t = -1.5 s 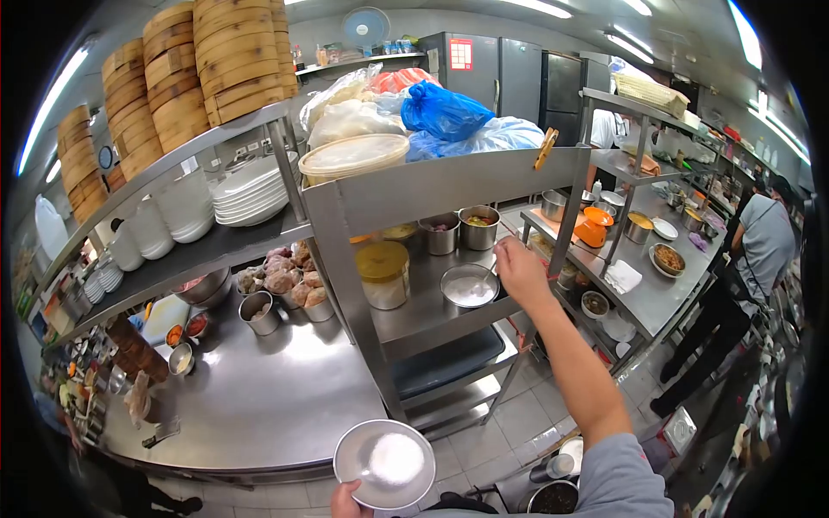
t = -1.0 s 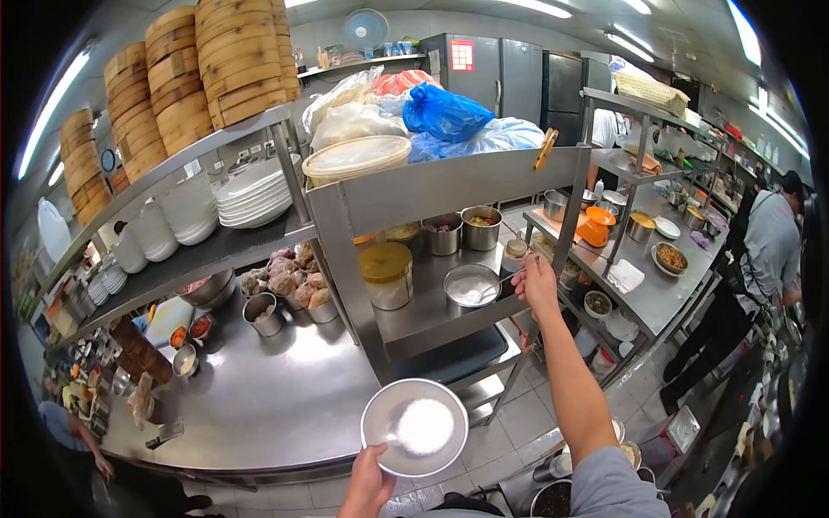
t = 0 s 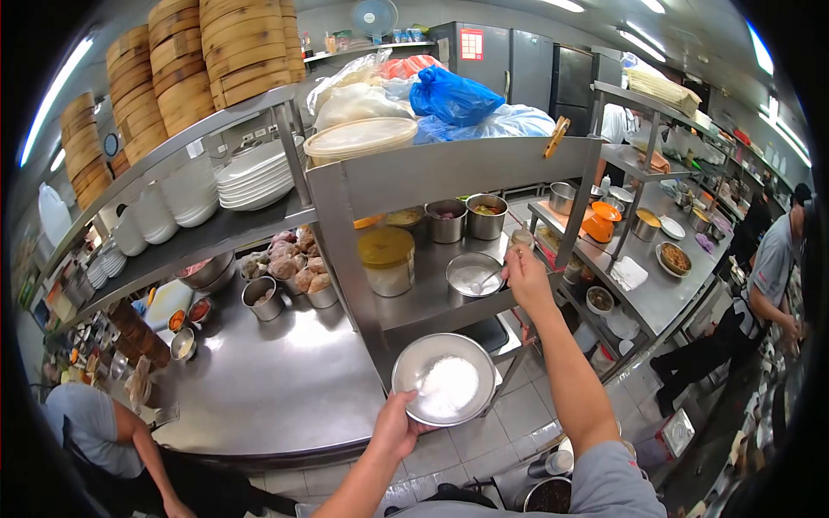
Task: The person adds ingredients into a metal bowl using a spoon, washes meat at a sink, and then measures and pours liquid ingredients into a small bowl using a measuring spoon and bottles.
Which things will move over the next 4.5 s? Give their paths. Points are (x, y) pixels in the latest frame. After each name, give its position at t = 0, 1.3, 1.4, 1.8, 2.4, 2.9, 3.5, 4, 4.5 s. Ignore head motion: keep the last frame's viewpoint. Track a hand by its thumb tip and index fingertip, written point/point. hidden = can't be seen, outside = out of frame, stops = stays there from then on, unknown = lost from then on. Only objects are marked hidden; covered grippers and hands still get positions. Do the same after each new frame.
metal bowl with white powder: (443, 379) (352, 443) (325, 449) (198, 446) (222, 484) outside outside outside outside
left hand: (410, 388)/(422, 383) (329, 463)/(335, 450) (309, 472)/(314, 460) (200, 467)/(201, 455) (221, 502)/(224, 491) outside outside outside outside
right hand: (511, 252)/(508, 254) (526, 255)/(521, 256) (526, 255)/(523, 252) (360, 450)/(364, 442) (289, 437)/(295, 438) (234, 445)/(236, 444) (256, 455)/(251, 446) (256, 449)/(253, 440) (255, 449)/(255, 440)

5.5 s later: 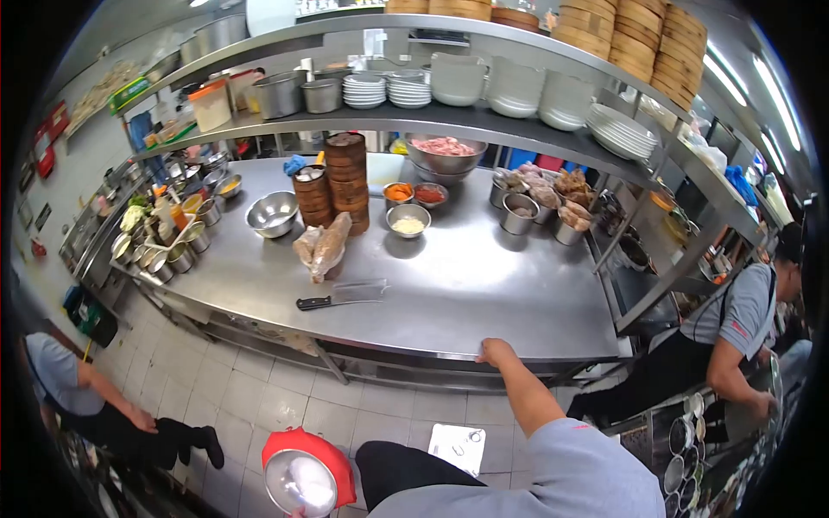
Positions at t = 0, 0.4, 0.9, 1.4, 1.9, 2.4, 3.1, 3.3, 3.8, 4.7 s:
metal bowl with white powder: (301, 484) (276, 432) (241, 350) (197, 352) (144, 347) (107, 315) (84, 288) (76, 289) (77, 277) (90, 240)
left hand: (299, 506)/(298, 497) (280, 460)/(282, 446) (247, 382)/(252, 376) (210, 388)/(216, 384) (160, 376)/(165, 375) (119, 343)/(121, 343) (94, 320)/(97, 322) (87, 317)/(89, 319) (81, 294)/(81, 293) (90, 258)/(94, 261)
right hand: (475, 358)/(487, 348) (478, 359)/(489, 349) (424, 345)/(441, 343) (308, 331)/(310, 334) (193, 317)/(196, 321) (138, 304)/(141, 308) (106, 280)/(108, 285) (105, 279)/(105, 282) (90, 269)/(91, 271) (95, 233)/(97, 237)

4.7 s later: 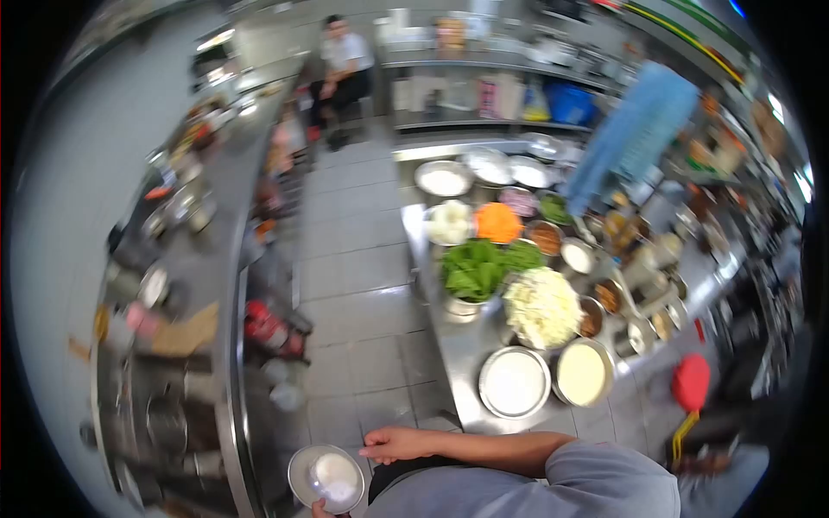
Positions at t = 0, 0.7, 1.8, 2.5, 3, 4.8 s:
metal bowl with white powder: (325, 479) (444, 412) (712, 405) (705, 306) (708, 259) hidden
left hand: (320, 499)/(323, 490) (399, 389)/(413, 384) (658, 407)/(656, 407) (705, 341)/(703, 342) (719, 313)/(713, 313) unknown
right hand: (360, 451)/(375, 453) (473, 430)/(484, 405) (693, 428)/(692, 425) (704, 319)/(701, 321) (700, 345)/(697, 349) unknown

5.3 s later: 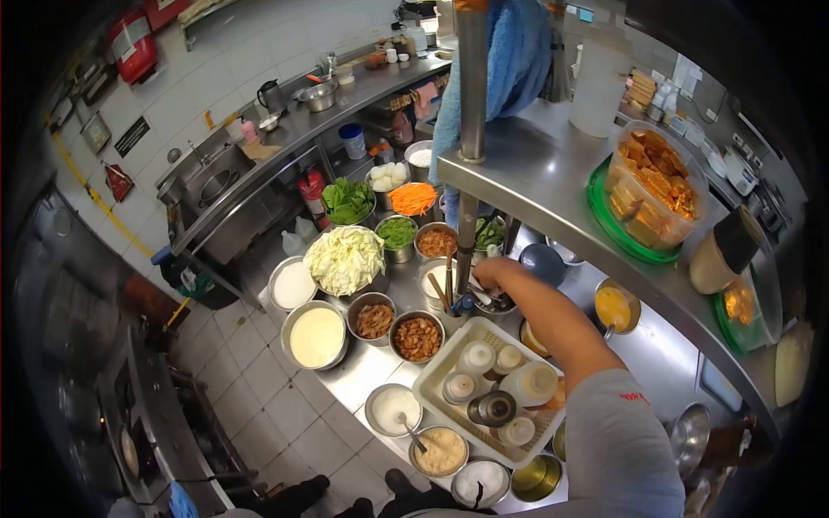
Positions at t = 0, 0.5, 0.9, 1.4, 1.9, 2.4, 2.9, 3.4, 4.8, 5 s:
cream plastic measuring spoon: hidden hidden hidden hidden hidden (513, 298) (502, 303) (507, 301) (348, 444) (342, 440)

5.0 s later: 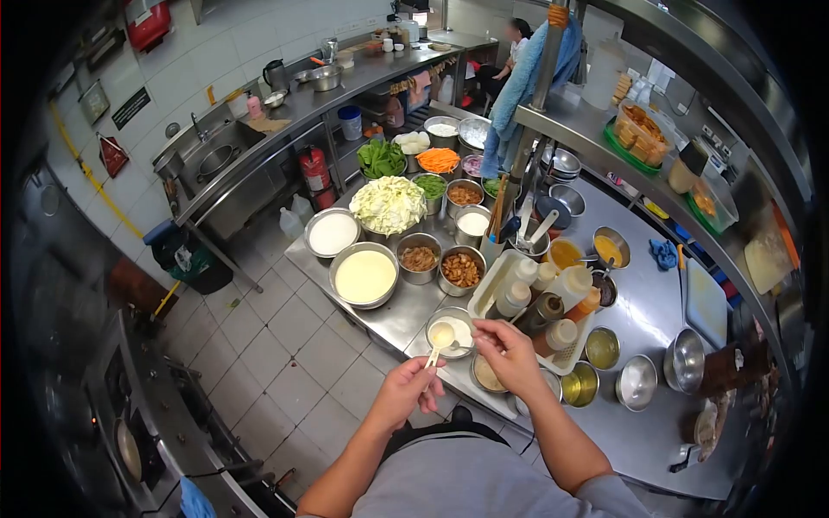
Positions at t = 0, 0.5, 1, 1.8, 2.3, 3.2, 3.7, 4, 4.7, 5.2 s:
cream plastic measuring spoon: (439, 342) (423, 343) (362, 346) (234, 318) (205, 269) (168, 206) (175, 185) (185, 178) (195, 169) (200, 170)
steel stockpot with two handles: (216, 163) (216, 163) (216, 163) (216, 163) (216, 163) (216, 163) (213, 162) (214, 160) (225, 156) (205, 143)
left hand: (433, 366)/(444, 363) (428, 368)/(430, 362) (369, 365)/(383, 362) (232, 322)/(243, 320) (201, 268)/(210, 266) (165, 206)/(168, 204) (174, 184)/(173, 186) (184, 176)/(184, 180) (192, 166)/(193, 169) (197, 168)/(197, 173)
right hand: (477, 341)/(478, 329) (430, 327)/(424, 320) (407, 356)/(400, 347) (236, 315)/(232, 300) (223, 214)/(224, 215) (200, 166)/(202, 165) (219, 165)/(219, 164) (225, 164)/(227, 164) (238, 158)/(239, 158) (200, 112)/(200, 118)

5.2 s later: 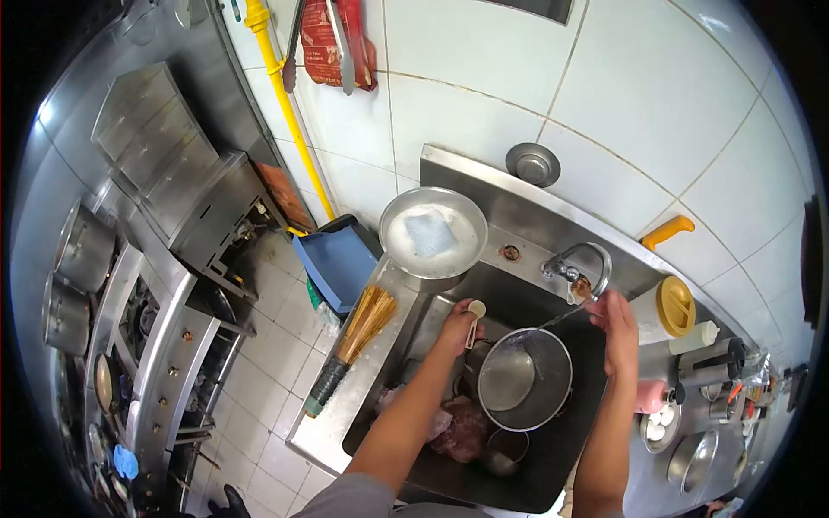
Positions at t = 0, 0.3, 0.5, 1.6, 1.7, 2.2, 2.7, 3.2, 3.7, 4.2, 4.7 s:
cream plastic measuring spoon: (475, 315) (488, 297) (491, 294) (459, 321) (455, 323) (455, 317) (456, 310) (463, 307) (469, 305) (464, 321) (471, 318)
curved chrome faucet spout: (591, 256) (560, 229) (566, 235) stops
dark scouring pad: hidden hidden hidden hidden hidden (446, 216) (490, 281) (467, 304) (486, 293) (470, 296) (478, 294)
left hand: (477, 311)/(472, 299) (483, 289)/(483, 279) (488, 285)/(489, 278) (454, 309)/(458, 310) (450, 312)/(454, 313) (448, 306)/(456, 307) (451, 297)/(459, 298) (452, 292)/(460, 301) (463, 288)/(471, 300) (459, 283)/(468, 292) (464, 288)/(468, 294)
right hand: (620, 291)/(603, 287) (551, 238)/(532, 240) (535, 255)/(516, 254) (444, 229)/(448, 228) (431, 237)/(432, 236) (443, 213)/(453, 203) (493, 267)/(497, 259) (463, 300)/(468, 295) (482, 282)/(482, 286) (474, 290)/(472, 288) (483, 287)/(482, 288)

